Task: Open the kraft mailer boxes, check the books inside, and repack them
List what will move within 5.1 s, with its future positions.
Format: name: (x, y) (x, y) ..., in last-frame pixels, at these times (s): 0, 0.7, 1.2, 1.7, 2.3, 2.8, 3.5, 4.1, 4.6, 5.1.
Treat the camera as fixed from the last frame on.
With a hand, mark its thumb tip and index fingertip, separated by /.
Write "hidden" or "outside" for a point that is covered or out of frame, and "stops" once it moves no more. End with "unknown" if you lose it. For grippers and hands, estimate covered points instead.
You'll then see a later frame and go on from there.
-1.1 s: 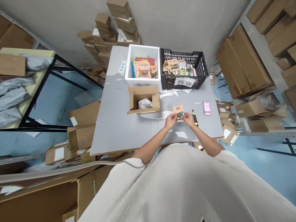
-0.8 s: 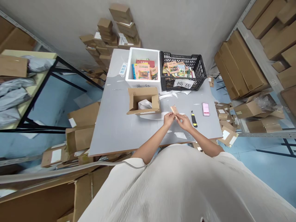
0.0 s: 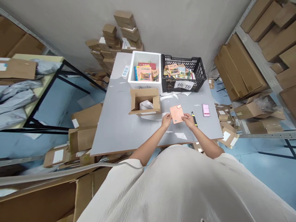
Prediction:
small peach-covered book: (177, 114) (176, 112) (175, 103) (165, 87) (153, 74) stops
opened kraft box with packing paper: (145, 103) (145, 103) (145, 103) (145, 103) (146, 105) (147, 105) (151, 105) (152, 104) (152, 104) (138, 109)
left hand: (173, 114)/(172, 114) (174, 110)/(173, 113) (170, 112)/(169, 107) (164, 101)/(162, 95) (152, 96)/(152, 92) (147, 98)/(149, 94) (132, 111)/(134, 104) (135, 110)/(132, 103) (139, 114)/(139, 109) (125, 126)/(122, 119)
right hand: (180, 116)/(181, 116) (181, 117)/(181, 114) (178, 108)/(180, 109) (169, 92)/(171, 93) (162, 84)/(162, 82) (155, 85)/(154, 84) (164, 104)/(162, 102) (164, 105)/(162, 101) (160, 111)/(158, 106) (148, 117)/(145, 111)

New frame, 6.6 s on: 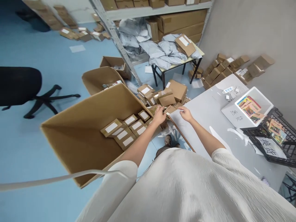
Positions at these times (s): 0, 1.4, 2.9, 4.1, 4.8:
long sealed kraft box with white label: (111, 128) (111, 128) (112, 131) (116, 136) (113, 137)
left hand: (166, 113)/(166, 107) (109, 144)/(109, 139) (120, 138)/(116, 135) (119, 143)/(112, 136) (113, 148)/(105, 133)
right hand: (180, 112)/(176, 109) (129, 129)/(126, 129) (129, 133)/(123, 130) (130, 135)/(121, 130) (130, 140)/(122, 130)

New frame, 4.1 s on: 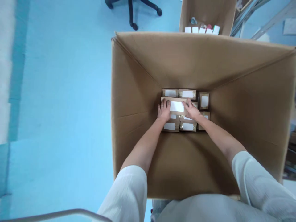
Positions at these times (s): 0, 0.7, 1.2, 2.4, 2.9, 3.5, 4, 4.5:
long sealed kraft box with white label: (176, 106) (189, 128) (295, 192) outside outside stops
left hand: (171, 115)/(170, 101) (174, 132)/(181, 107) (234, 159)/(276, 142) outside (255, 199)/(269, 188) (194, 146)/(198, 130) (182, 134)/(186, 122) (178, 128)/(180, 120)
right hand: (186, 117)/(182, 102) (195, 140)/(198, 119) (242, 176)/(279, 164) outside (270, 214)/(282, 203) (226, 162)/(231, 147) (207, 142)/(210, 129) (194, 127)/(193, 118)

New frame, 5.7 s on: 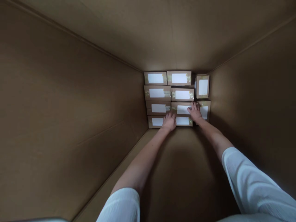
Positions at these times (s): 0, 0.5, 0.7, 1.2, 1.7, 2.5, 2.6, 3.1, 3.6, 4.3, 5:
taped kraft box with white label: (183, 109) (181, 104) (181, 106) (186, 126) (291, 167) (291, 177) (292, 177) (293, 186) stops
squarish sealed kraft box with white label: (204, 111) (204, 111) (204, 111) (204, 111) (204, 111) (204, 111) (204, 111) (204, 111) (204, 111) (204, 111) (199, 102)
left hand: (174, 121)/(175, 114) (172, 113)/(173, 100) (171, 117)/(172, 99) (163, 140)/(179, 114) (259, 192)/outside (275, 183)/outside (277, 184)/outside (256, 160)/(275, 147) (186, 130)/(193, 113) (181, 114)/(183, 104) (181, 111)/(183, 104)
right hand: (190, 116)/(188, 109) (191, 112)/(186, 103) (190, 118)/(186, 106) (198, 148)/(200, 132) (269, 189)/outside (278, 196)/outside (279, 197)/outside (282, 187)/outside (213, 138)/(214, 125) (196, 110)/(200, 104) (193, 104)/(201, 100)

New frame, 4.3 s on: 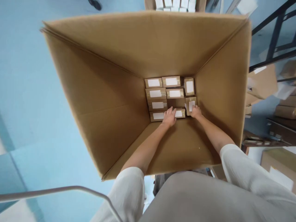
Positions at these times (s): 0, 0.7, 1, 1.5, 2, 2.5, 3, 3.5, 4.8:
squarish sealed kraft box with white label: (191, 105) (192, 105) (192, 105) (193, 106) (192, 105) (190, 106) (226, 117) (290, 173) (278, 173)
left hand: (174, 118)/(175, 109) (175, 115)/(176, 108) (176, 114)/(177, 109) (174, 116)/(175, 113) (175, 117)/(176, 113) (174, 115)/(174, 102) (203, 131)/(203, 100) (294, 185)/outside (291, 181)/outside
right hand: (189, 112)/(192, 106) (186, 107)/(193, 102) (184, 108)/(192, 103) (186, 107)/(193, 103) (187, 107)/(195, 101) (185, 114)/(191, 102) (213, 142)/(241, 121) (290, 202)/outside (291, 200)/(289, 192)

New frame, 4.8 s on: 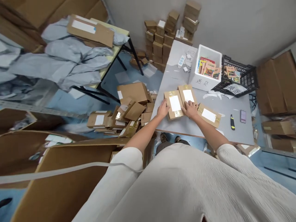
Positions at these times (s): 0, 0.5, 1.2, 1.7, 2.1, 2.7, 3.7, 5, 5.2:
taped kraft box with white label: (188, 96) (188, 96) (188, 96) (188, 96) (188, 96) (200, 95) (187, 95) (183, 98) (183, 98)
squarish sealed kraft box with white label: (174, 104) (180, 99) (169, 96) (166, 96) stops
left hand: (171, 105)/(168, 98) (175, 99)/(175, 94) (165, 100)/(161, 95) (160, 102)/(160, 96) (165, 104)/(166, 100) (190, 107)/(192, 103) (169, 109)/(171, 101) (188, 114)/(191, 108) (199, 121)/(203, 114)
right hand: (182, 107)/(184, 102) (183, 108)/(184, 103) (172, 110)/(173, 105) (171, 110)/(172, 103) (180, 106)/(177, 103) (196, 105)/(197, 100) (180, 103)/(182, 97) (197, 110)/(195, 105) (209, 113)/(206, 110)

